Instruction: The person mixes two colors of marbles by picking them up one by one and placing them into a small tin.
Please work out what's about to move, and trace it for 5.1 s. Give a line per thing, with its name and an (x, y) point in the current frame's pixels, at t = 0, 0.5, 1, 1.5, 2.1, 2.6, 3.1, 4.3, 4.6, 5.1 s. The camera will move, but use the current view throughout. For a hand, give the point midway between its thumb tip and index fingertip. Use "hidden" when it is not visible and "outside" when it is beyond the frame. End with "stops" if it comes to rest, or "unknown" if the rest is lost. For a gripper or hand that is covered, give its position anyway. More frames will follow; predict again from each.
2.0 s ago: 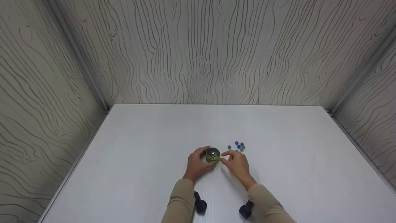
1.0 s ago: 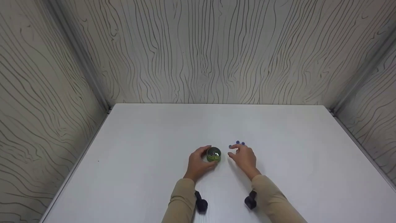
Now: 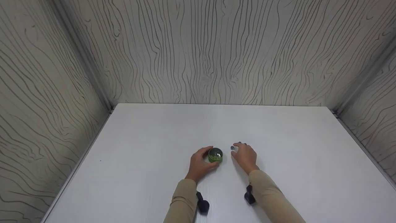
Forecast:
blue-green glass marble: (232, 147) (232, 148) (232, 149) (232, 149) (229, 152) (228, 153) (228, 152) (224, 153) (222, 152) (220, 152)
right hand: (238, 154) (237, 154) (237, 155) (237, 156) (235, 158) (234, 159) (233, 160) (228, 159) (227, 159) (225, 159)

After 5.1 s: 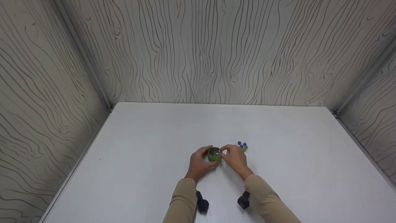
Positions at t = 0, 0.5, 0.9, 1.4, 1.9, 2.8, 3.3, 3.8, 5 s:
right hand: (224, 158) (227, 157) (236, 157) (242, 159) (246, 162) stops

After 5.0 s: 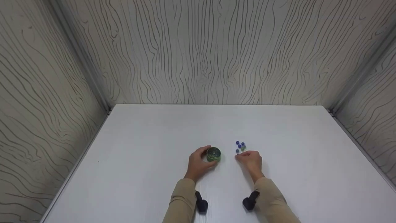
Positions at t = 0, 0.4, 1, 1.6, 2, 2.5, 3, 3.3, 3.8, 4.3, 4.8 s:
blue-green glass marble: (238, 155) (237, 156) (235, 156) (232, 154) (228, 152) (226, 152) (224, 152) (223, 152) (221, 151) stops
right hand: (243, 163) (242, 163) (240, 162) (237, 160) (234, 159) (231, 158) (228, 158) (227, 158) (226, 157) stops

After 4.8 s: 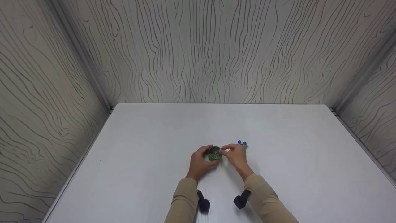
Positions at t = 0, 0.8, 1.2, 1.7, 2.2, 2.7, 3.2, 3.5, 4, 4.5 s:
right hand: (226, 156) (225, 157) (226, 159) (233, 156) (244, 155) stops

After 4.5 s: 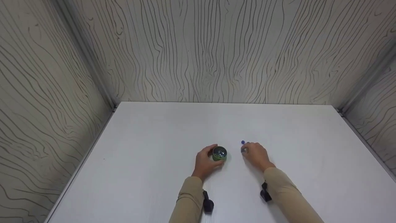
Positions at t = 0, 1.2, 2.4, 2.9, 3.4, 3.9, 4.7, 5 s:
blue-green glass marble: (243, 151) (241, 151) (235, 150) (231, 150) (229, 151) (226, 151) (224, 151) (223, 153)
right hand: (247, 156) (245, 157) (238, 156) (234, 156) (232, 156) (230, 157) (227, 158) (227, 159)

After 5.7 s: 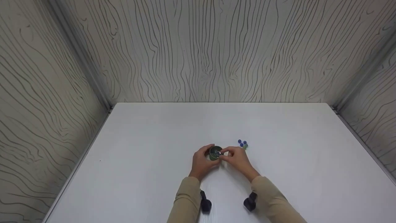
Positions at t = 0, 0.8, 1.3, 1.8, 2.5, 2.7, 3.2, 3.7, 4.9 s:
right hand: (225, 160) (233, 160) (242, 157) (249, 155) stops

